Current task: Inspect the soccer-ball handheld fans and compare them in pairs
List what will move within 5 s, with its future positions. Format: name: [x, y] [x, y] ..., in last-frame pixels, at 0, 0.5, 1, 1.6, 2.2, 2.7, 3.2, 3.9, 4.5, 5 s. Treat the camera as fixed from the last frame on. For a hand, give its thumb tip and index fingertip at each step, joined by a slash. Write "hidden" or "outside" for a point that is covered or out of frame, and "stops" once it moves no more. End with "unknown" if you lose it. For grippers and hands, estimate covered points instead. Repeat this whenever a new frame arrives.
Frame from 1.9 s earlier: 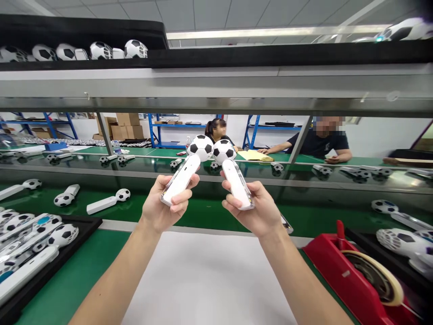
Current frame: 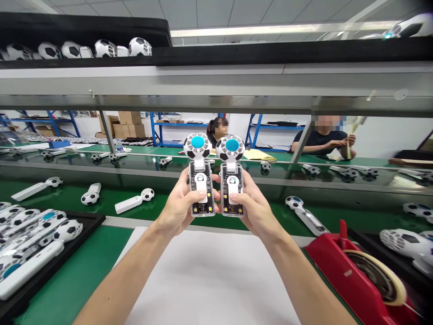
soccer-ball handheld fan: [200, 175] [200, 184] [191, 180] [86, 178] [187, 198] [200, 204] [207, 207] stops
soccer-ball handheld fan: [231, 176] [236, 181] [248, 176] [336, 213] [232, 198] [237, 188] [236, 184] [231, 195] [232, 208] [223, 207]
soccer-ball handheld fan: [135, 201] [135, 201] [135, 201] [135, 201] [135, 201] [135, 201] [179, 203] [164, 179] [145, 165] [125, 157]
left hand: [212, 191]/[204, 167] [203, 177]/[203, 179] [198, 178]/[194, 174] [125, 165]/[112, 171] [194, 196]/[184, 188] [199, 204]/[198, 199] [180, 209]/[177, 202] [167, 173]/[169, 177] [151, 161]/[151, 160] [130, 152]/[131, 147]
right hand: [228, 193]/[228, 167] [241, 175]/[236, 175] [247, 178]/[246, 171] [306, 205]/[308, 200] [234, 189]/[234, 186] [232, 185]/[226, 183] [239, 181]/[233, 176] [235, 192]/[234, 189] [240, 201]/[241, 202] [250, 197]/[252, 192]

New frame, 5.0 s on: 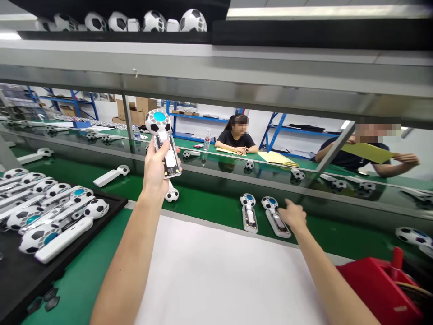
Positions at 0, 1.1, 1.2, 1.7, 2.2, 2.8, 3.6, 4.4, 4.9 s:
soccer-ball handheld fan: [164, 144] [169, 146] [174, 147] [237, 155] [271, 150] [283, 164] [266, 168] [248, 178] [217, 175]
soccer-ball handheld fan: [170, 191] [207, 187] [211, 188] [292, 169] [340, 166] [365, 173] [334, 176] [318, 182] [393, 211]
left hand: [170, 140]/[167, 135] [180, 151]/[179, 148] [184, 154]/[184, 149] [216, 166]/[227, 154] [242, 188]/[227, 151] [253, 189]/[247, 162] [257, 186]/[250, 164] [243, 172]/[248, 177] [236, 172]/[223, 173]
right hand: [276, 203]/[278, 198] [207, 188]/[208, 189] [209, 187]/[210, 189] [269, 182]/[260, 167] [277, 190]/[286, 159] [281, 199]/[271, 169] [281, 193]/[271, 170] [291, 178]/[277, 177] [321, 202]/[312, 193]

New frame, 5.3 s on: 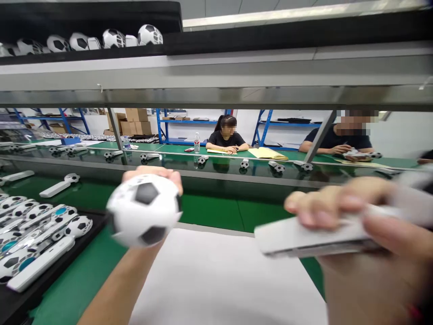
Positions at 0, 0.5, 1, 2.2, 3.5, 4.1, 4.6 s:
soccer-ball handheld fan: [145, 208] [197, 198] [288, 210] stops
soccer-ball handheld fan: [352, 226] [245, 197] [244, 205] hidden [342, 217] stops
soccer-ball handheld fan: [111, 187] [111, 187] [111, 187] [226, 186] [243, 194] stops
left hand: [168, 170]/[149, 174] [206, 199]/[200, 192] [198, 202]/[196, 202] [220, 195]/[234, 181] [250, 217]/[236, 183] stops
right hand: [340, 222]/[295, 208] [235, 191]/[238, 192] [241, 206]/[245, 205] [241, 177]/[234, 162] [244, 177]/[237, 195] [245, 181]/[235, 194] [243, 181]/[235, 195]

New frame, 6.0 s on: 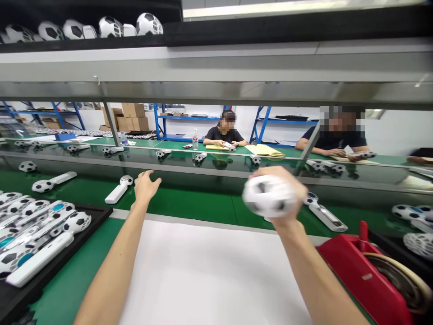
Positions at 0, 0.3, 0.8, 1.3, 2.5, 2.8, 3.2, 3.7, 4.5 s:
soccer-ball handheld fan: [269, 196] [242, 191] [241, 200] [242, 207] hidden hidden [330, 219] stops
soccer-ball handheld fan: [119, 190] [119, 190] [132, 189] [139, 191] [235, 172] [244, 169] [222, 185] [212, 197] [209, 190]
left hand: [160, 180]/[153, 173] [149, 188]/[142, 184] [143, 194]/[131, 188] [138, 197]/[134, 194] [226, 187]/[223, 161] [219, 185]/[223, 175] [214, 176]/[213, 161] [203, 165]/[209, 158] [200, 165]/[204, 156]
right hand: [257, 179]/[255, 180] [236, 187]/[237, 184] [235, 193]/[241, 195] [238, 206]/[244, 207] [229, 186]/[228, 163] [240, 184]/[250, 151] [223, 205]/[230, 160] [217, 222]/[215, 170] [212, 209]/[207, 175]

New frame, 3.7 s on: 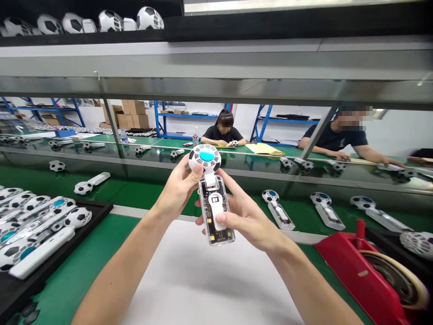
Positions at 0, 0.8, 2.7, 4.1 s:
soccer-ball handheld fan: [212, 193] [210, 187] [142, 184] [210, 184]
left hand: [205, 161]/[211, 154] [202, 161]/[206, 152] [193, 173]/[183, 166] [189, 170]/[188, 173]
right hand: [217, 217]/[216, 166] [213, 205]/[208, 172] [212, 206]/[199, 187] [214, 188]/[208, 192]

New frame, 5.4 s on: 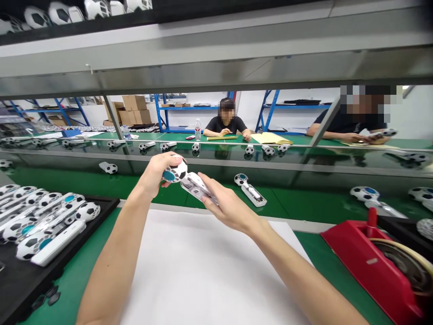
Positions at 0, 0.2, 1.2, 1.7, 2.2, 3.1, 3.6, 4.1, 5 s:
soccer-ball handheld fan: [189, 182] [189, 180] [198, 176] [201, 178] [201, 178] [257, 191] [255, 192] [254, 192] [233, 190]
left hand: [182, 158]/[185, 164] [182, 160]/[186, 161] [193, 152]/[183, 132] [198, 157]/[179, 139] [199, 158]/[179, 142] [187, 150]/[203, 157] [162, 148]/[165, 150] [164, 159]/[167, 160] [170, 181]/[167, 181]
right hand: [204, 198]/[197, 175] [207, 197]/[198, 173] [204, 197]/[200, 169] [205, 198]/[202, 171] [206, 199]/[203, 172] [226, 200]/[230, 200] unknown

